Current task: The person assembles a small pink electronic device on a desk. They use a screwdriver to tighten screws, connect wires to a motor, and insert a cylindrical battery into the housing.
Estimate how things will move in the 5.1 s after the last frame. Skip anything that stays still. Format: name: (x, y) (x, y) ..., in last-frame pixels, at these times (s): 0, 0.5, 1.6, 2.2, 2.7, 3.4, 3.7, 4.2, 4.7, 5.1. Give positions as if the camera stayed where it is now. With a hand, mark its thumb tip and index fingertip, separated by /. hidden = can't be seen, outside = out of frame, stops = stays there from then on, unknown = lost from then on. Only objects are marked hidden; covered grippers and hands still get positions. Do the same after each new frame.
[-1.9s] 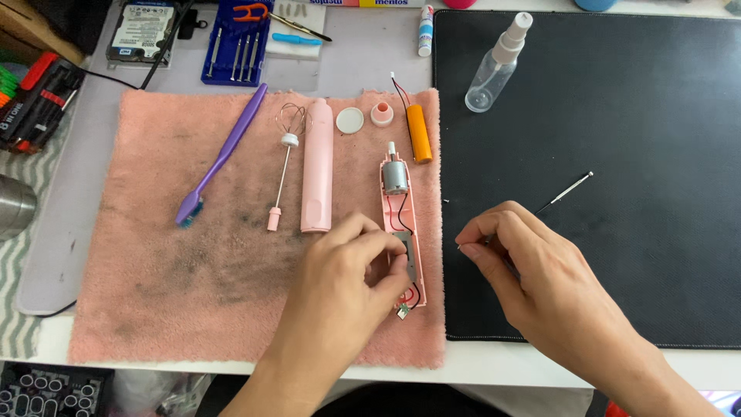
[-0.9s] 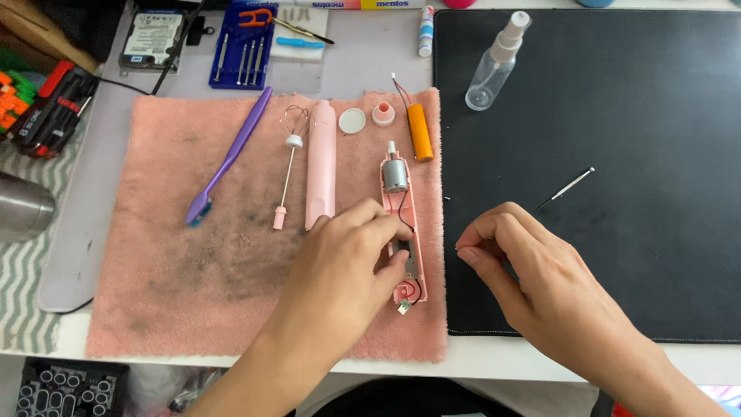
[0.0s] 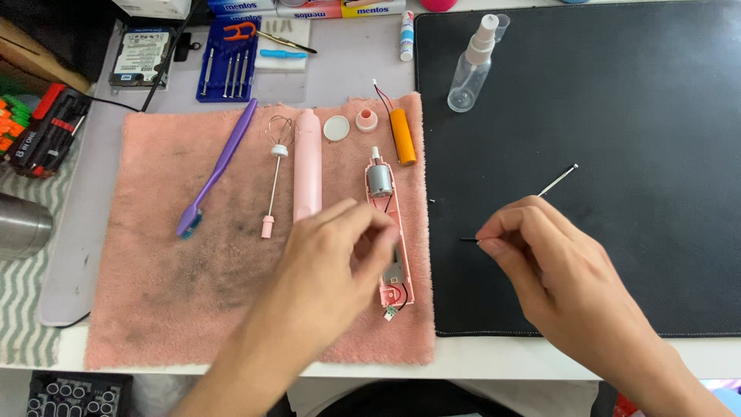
silver precision screwdriver: (475, 240) (475, 240) (436, 275) (436, 279) (420, 278) (411, 265) stops
left hand: (395, 235)/(393, 244) (446, 312)/(443, 313) (373, 281)/(375, 277) (381, 283)/(382, 279) (390, 282)/(393, 272) (387, 296)/(399, 266) (388, 294)/(400, 260) (386, 292)/(385, 233) (379, 238)/(382, 230) (372, 233)/(364, 245)
right hand: (492, 244)/(491, 248) (491, 299)/(474, 286) (445, 276)/(442, 273) (447, 277)/(444, 278) (431, 276)/(414, 274) (417, 268)/(405, 262) (419, 270)/(406, 264) stops

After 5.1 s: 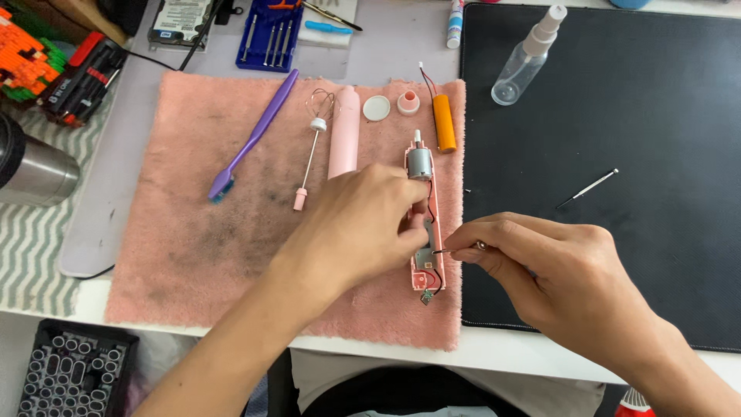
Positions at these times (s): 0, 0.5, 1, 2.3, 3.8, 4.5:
left hand: (409, 214)/(399, 226) (418, 214)/(410, 210) (415, 214)/(416, 191) (428, 227)/(425, 215) (429, 228)/(409, 184) (443, 233)/(408, 183)
right hand: (470, 252)/(453, 245) (468, 254)/(452, 246) (470, 252)/(452, 243) (478, 247)/(462, 238) (442, 260)/(518, 255) (480, 225)/(465, 241)

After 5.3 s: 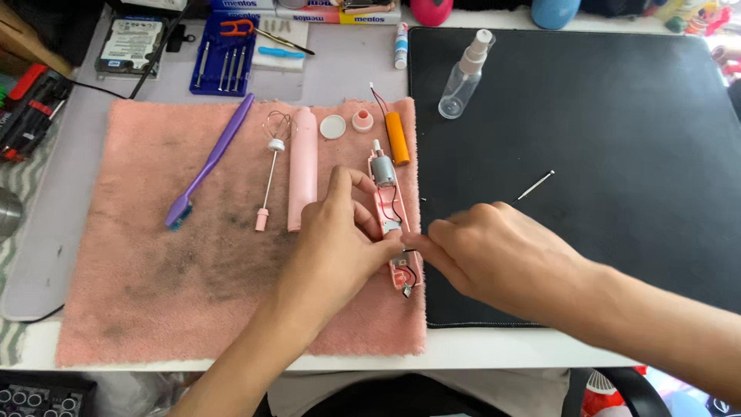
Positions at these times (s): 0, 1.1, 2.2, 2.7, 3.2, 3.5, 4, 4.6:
silver precision screwdriver: hidden hidden hidden (488, 233) (452, 190) (443, 191) (431, 205) (421, 186)
left hand: (398, 237)/(376, 198) (407, 252)/(381, 204) (390, 258)/(384, 197) (399, 251)/(397, 217) (400, 249)/(392, 202) (382, 234)/(375, 203) (401, 225)/(402, 210) (388, 239)/(383, 230)
right hand: (412, 249)/(458, 259) (431, 247)/(457, 259) (455, 244)/(483, 268) (469, 237)/(461, 246) (434, 200)/(435, 195) (431, 196)/(431, 193) (405, 217)/(415, 239) (414, 187)/(398, 174)

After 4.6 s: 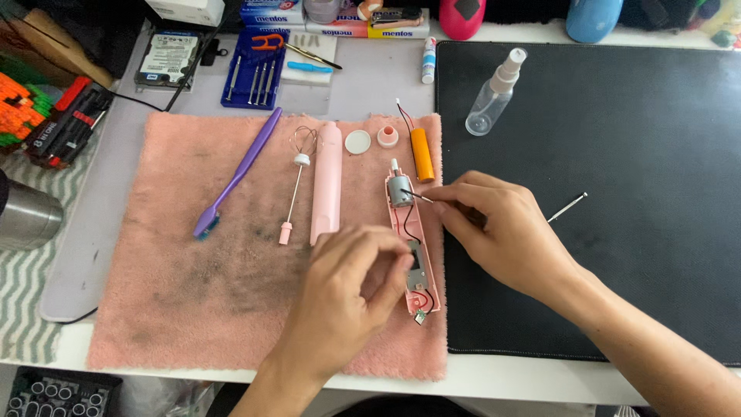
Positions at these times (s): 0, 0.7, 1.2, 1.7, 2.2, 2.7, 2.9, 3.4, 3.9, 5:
silver precision screwdriver: (445, 206) (489, 234) (474, 242) (467, 239) (448, 230) (420, 229) (417, 229) (411, 230) hidden hidden
left hand: (410, 263)/(405, 253) (419, 259)/(415, 252) (411, 256)/(406, 250) (411, 253)/(404, 251) (412, 290)/(404, 269) (430, 326)/(417, 278) (429, 324)/(415, 278) (438, 330)/(418, 277) (455, 358)/(412, 282) (433, 327)/(415, 275)
right hand: (438, 208)/(422, 193) (490, 243)/(479, 234) (481, 232)/(460, 243) (473, 228)/(449, 241) (441, 225)/(439, 236) (413, 238)/(409, 238) (409, 240)/(414, 241) (399, 244)/(425, 245) (407, 246)/(438, 247) (436, 223)/(447, 239)

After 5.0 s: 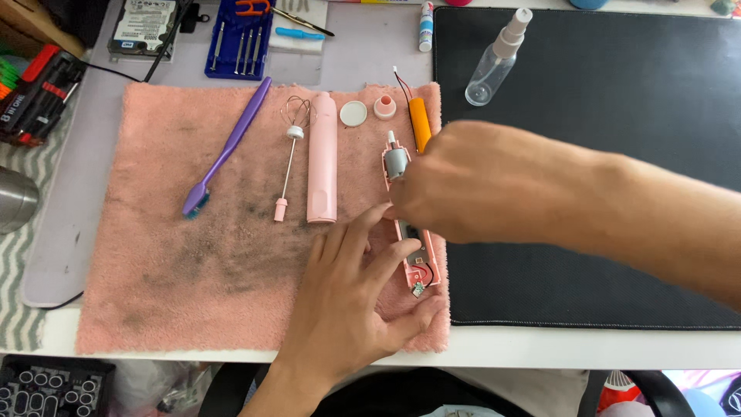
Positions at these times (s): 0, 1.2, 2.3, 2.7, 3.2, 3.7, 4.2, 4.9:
orange cylindrical battery with wires: (420, 125) (420, 125) (419, 119) (430, 112) (421, 210) (419, 231) (406, 229) (420, 244)
small pink cap: (384, 107) (384, 107) (384, 107) (374, 105) (365, 109) stops
left hand: (438, 299)/(419, 247) (417, 283)/(411, 242) (386, 239)/(377, 212) (344, 227)/(343, 206) (396, 236)/(402, 197) (411, 229)/(415, 191) (395, 227)/(408, 187) (406, 248)/(427, 187)
right hand: (439, 194)/(450, 210) (438, 209)/(435, 230) (400, 120)/(420, 97) (434, 126)/(429, 83) (441, 243)/(416, 228) (465, 276)/(428, 257) (468, 287)/(444, 223) (447, 291)/(440, 265)

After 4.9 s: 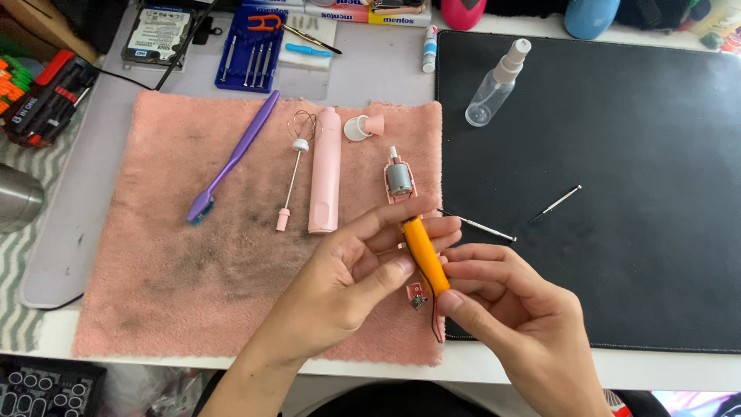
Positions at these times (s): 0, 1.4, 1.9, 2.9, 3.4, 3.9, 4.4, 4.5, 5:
orange cylindrical battery with wires: (426, 257) (414, 249) (400, 252) (407, 262) (383, 250) (383, 244) (383, 244) (383, 244) hidden
left hand: (415, 260)/(436, 203) (427, 284)/(419, 205) (409, 297)/(396, 201) (409, 305)/(400, 215) (389, 286)/(379, 224) (432, 265)/(409, 226) (431, 242)/(413, 232) (431, 241)/(416, 229) (429, 242)/(418, 226)
right hand: (451, 303)/(444, 278) (445, 316)/(440, 296) (461, 262)/(450, 252) (455, 214)/(413, 214) (439, 208)/(414, 203) (442, 207)/(417, 200) (440, 204)/(423, 199) (440, 202)/(427, 201) (443, 209)/(422, 203)

